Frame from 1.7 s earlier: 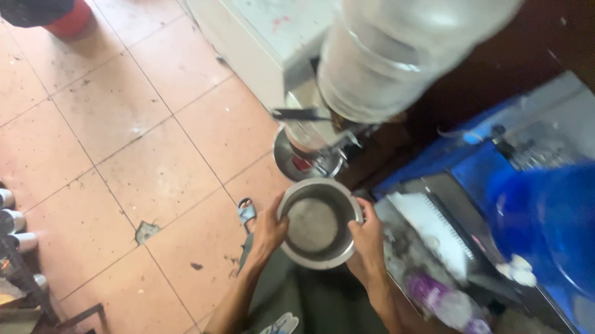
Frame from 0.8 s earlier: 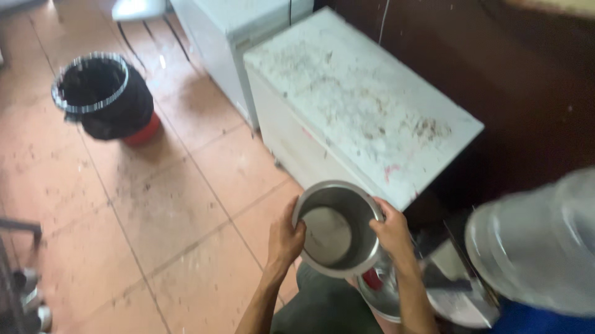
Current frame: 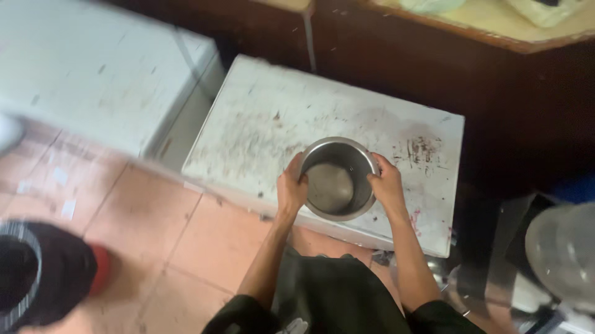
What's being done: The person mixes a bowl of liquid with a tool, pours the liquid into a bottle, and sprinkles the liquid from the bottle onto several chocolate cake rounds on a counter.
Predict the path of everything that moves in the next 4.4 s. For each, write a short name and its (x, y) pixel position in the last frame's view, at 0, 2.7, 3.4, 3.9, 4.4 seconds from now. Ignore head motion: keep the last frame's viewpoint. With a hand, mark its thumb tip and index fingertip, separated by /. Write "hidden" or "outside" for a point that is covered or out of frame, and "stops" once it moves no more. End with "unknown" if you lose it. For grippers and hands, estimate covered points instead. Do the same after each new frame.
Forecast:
steel pot: (338, 178) hidden (351, 189) stops
small clear plastic scoop: hidden hidden hidden outside (373, 161)
left hand: (303, 175)/(299, 154) outside outside (533, 223)/(536, 208) (330, 185)/(334, 178)

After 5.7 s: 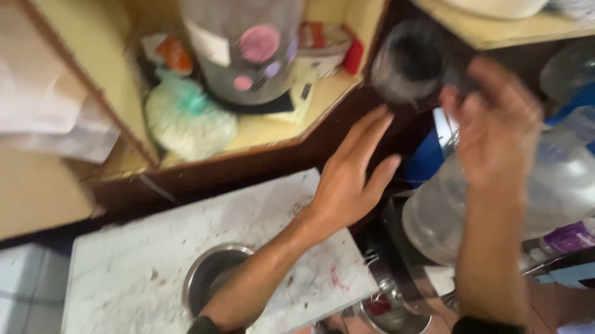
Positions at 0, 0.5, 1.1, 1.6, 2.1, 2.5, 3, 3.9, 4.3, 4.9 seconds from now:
steel pot: (221, 281) (221, 281) (221, 281) (279, 210) (275, 301) outside outside hidden hidden hidden
left hand: (393, 160)/(384, 118) outside (401, 113)/(405, 101) (255, 235)/(231, 221) outside/(229, 331) outside outside unknown

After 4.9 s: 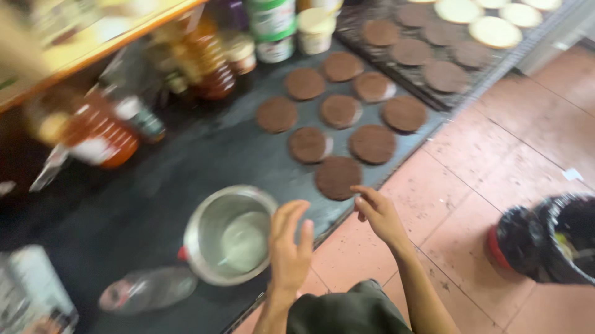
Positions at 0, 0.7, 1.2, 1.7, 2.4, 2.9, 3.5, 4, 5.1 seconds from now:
left hand: (304, 224)/(302, 207) (529, 194)/(532, 189) outside outside outside outside outside outside outside
right hand: (358, 200)/(352, 190) (576, 201)/(566, 192) outside outside outside outside outside outside outside

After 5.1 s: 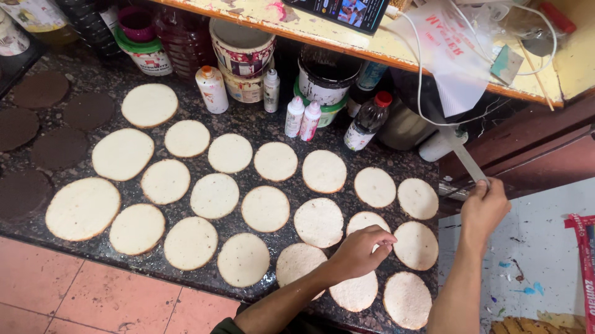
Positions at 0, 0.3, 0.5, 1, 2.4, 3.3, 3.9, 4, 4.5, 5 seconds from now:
long flat steel ruler: (467, 161) (464, 161) (422, 167) (277, 193) outside outside outside outside outside outside
left hand: (389, 248)/(394, 242) (388, 246)/(394, 239) (379, 236)/(378, 220) (276, 237)/(280, 234) outside outside outside outside outside outside
right hand: (482, 180)/(482, 179) (471, 187)/(468, 184) (412, 221)/(408, 218) (280, 271)/(277, 262) outside outside outside outside outside outside

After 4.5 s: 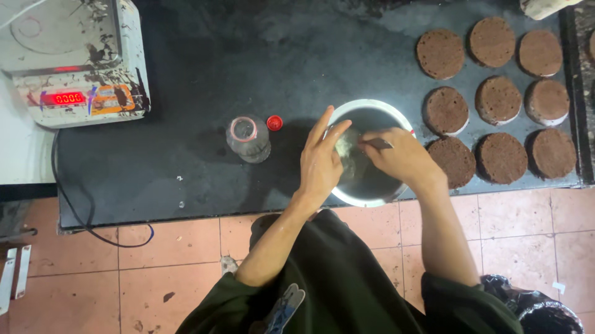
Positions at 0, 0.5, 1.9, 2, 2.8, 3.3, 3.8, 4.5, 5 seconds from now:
long flat steel ruler: (372, 145) (374, 146) (370, 156) (369, 146) (375, 152) (371, 150) (369, 160) (364, 146) (368, 151)
right hand: (364, 151)/(358, 147) (366, 145)/(360, 138) (364, 164)/(363, 165) (366, 152)/(372, 153) (363, 153)/(356, 149) (365, 155)/(366, 153) (363, 160)/(358, 159) (362, 154)/(367, 156) (361, 161)/(358, 159)

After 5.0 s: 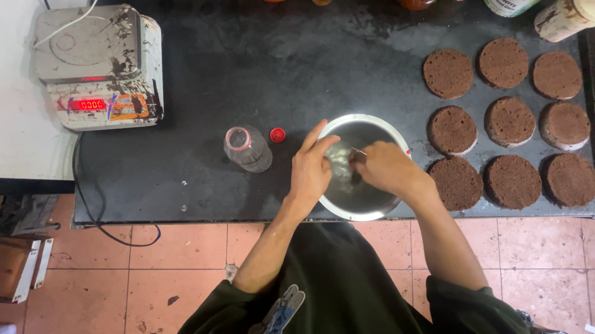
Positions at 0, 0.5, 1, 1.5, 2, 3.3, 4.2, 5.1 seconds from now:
long flat steel ruler: (357, 156) (359, 159) (360, 155) (363, 152) (374, 155) (368, 178) (453, 140) (368, 106)
left hand: (320, 159)/(336, 137) (321, 159)/(336, 140) (321, 158)/(336, 140) (320, 159)/(335, 142) (321, 160)/(336, 143) (321, 160)/(336, 144) (346, 161)/(358, 147) (319, 174)/(308, 171)
right hand: (350, 166)/(348, 164) (348, 163)/(341, 160) (355, 157)/(349, 153) (356, 164)/(350, 164) (368, 162)/(360, 154) (360, 183)/(356, 172) (446, 138)/(445, 128) (398, 161)/(397, 149)

